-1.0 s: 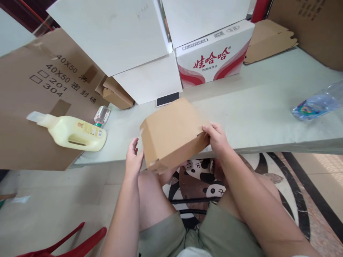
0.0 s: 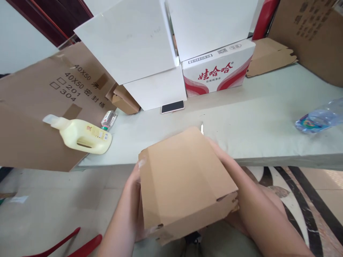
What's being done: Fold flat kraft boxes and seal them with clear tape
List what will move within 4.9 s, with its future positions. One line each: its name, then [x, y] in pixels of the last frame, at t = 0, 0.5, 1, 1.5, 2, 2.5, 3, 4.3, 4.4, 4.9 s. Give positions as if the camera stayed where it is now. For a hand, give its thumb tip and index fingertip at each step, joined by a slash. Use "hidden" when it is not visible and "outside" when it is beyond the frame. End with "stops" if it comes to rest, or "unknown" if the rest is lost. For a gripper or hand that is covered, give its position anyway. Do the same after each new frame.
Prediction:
kraft cardboard box: [185, 184] [175, 174] [161, 133] [222, 102] [299, 81] [257, 58] stops
kraft cardboard box: [125, 100] [125, 100] [125, 100] [125, 100] [125, 100] [125, 100] [125, 100] [157, 129] [162, 133] [174, 133]
right hand: [192, 149]/[188, 142] [190, 148]/[189, 138] [215, 128]/[205, 130] [234, 119]/[235, 121] [272, 112]/[274, 118] [277, 59]/[283, 60] [196, 94]/[198, 91] unknown

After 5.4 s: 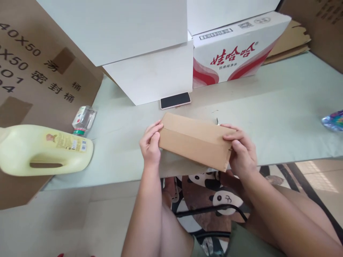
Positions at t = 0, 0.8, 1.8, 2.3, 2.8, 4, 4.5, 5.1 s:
kraft cardboard box: [196, 141] [194, 122] [182, 144] [184, 143] [187, 145] [220, 161] [216, 157] [215, 157]
white utility knife: [218, 121] [218, 121] [218, 121] [218, 121] [218, 121] hidden [238, 162] [233, 161]
left hand: [158, 131]/[163, 127] [171, 135]/[182, 146] [163, 133]/[161, 126] [165, 132]/[164, 126] [163, 135]/[163, 127] [198, 149]/[197, 135] stops
right hand: [232, 141]/[222, 141] [215, 161]/[210, 139] unknown

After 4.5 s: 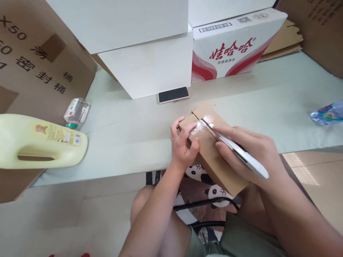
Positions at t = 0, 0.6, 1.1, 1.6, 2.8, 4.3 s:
kraft cardboard box: [214, 146] [213, 146] [213, 147] [214, 145] [196, 139] [199, 130]
white utility knife: [236, 150] [230, 149] [225, 149] [225, 148] [270, 122] [242, 116]
left hand: [197, 138]/[196, 126] [196, 138]/[196, 125] [196, 137]/[196, 126] [196, 136]/[196, 126] [172, 127]/[169, 117] [170, 124]/[162, 127]
right hand: [219, 142]/[212, 130] [215, 143]/[208, 132] [215, 141]/[207, 133] [217, 141]/[208, 133] [260, 118]/[258, 108] [247, 133]/[228, 126]

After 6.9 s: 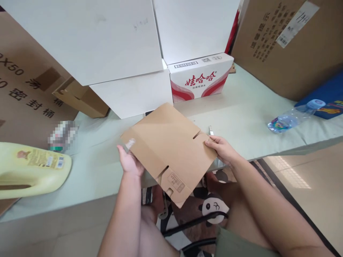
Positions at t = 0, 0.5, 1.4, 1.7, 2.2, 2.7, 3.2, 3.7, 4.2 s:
kraft cardboard box: [167, 150] [180, 137] hidden hidden hidden hidden hidden hidden hidden
kraft cardboard box: [83, 98] [83, 98] [83, 98] [83, 98] [82, 106] [93, 121] [178, 147] [170, 144] [157, 135]
left hand: [125, 139]/[140, 140] [135, 139]/[143, 138] [124, 143]/[134, 145] [114, 149]/[122, 150] [96, 159]/[98, 158] [78, 175]/[83, 174] [128, 153]/[136, 153] [142, 138]/[135, 133] [124, 144]/[125, 139]
right hand: [204, 142]/[201, 142] [212, 138]/[218, 145] [232, 103]/[234, 100] [162, 123]/[162, 119] [70, 116]/[65, 110] [90, 128]/[94, 129] [189, 149]/[186, 143] [198, 145]/[194, 130] [197, 149]/[190, 136]

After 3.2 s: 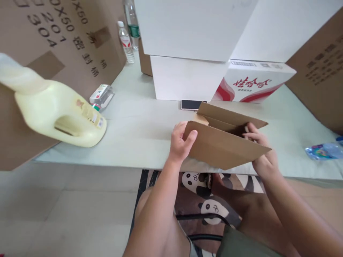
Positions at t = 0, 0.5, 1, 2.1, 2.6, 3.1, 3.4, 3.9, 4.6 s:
kraft cardboard box: [225, 139] [219, 134] [205, 122] [217, 135] [219, 136] [220, 134] [220, 134] [223, 135] [224, 135]
white utility knife: [250, 145] [250, 145] [250, 145] [250, 145] [274, 143] [261, 172] [244, 168] [262, 172] [304, 160]
left hand: [194, 128]/[196, 131] [202, 119]/[190, 112] [176, 120]/[175, 116] [210, 132]/[209, 123] [209, 132]/[209, 123] [208, 132]/[209, 124] [206, 131]/[209, 124] [209, 132]/[210, 124] [207, 130]/[205, 122]
right hand: [245, 144]/[241, 137] [255, 142]/[256, 127] [249, 146]/[237, 133] [245, 143]/[242, 139] [274, 145]/[278, 141] [270, 165]/[267, 169] [253, 165]/[250, 171] [268, 165]/[270, 171] [298, 154]/[293, 148]

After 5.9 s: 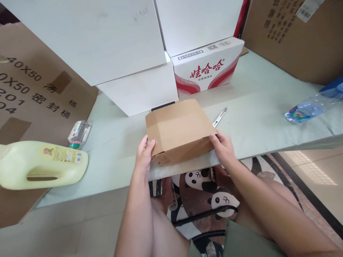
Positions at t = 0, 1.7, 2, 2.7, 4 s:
kraft cardboard box: [180, 131] [230, 47] hidden hidden hidden
left hand: [155, 139]/[155, 134] [129, 142]/[135, 139] [124, 141]/[132, 139] [106, 150]/[114, 136] [102, 162]/[106, 161]

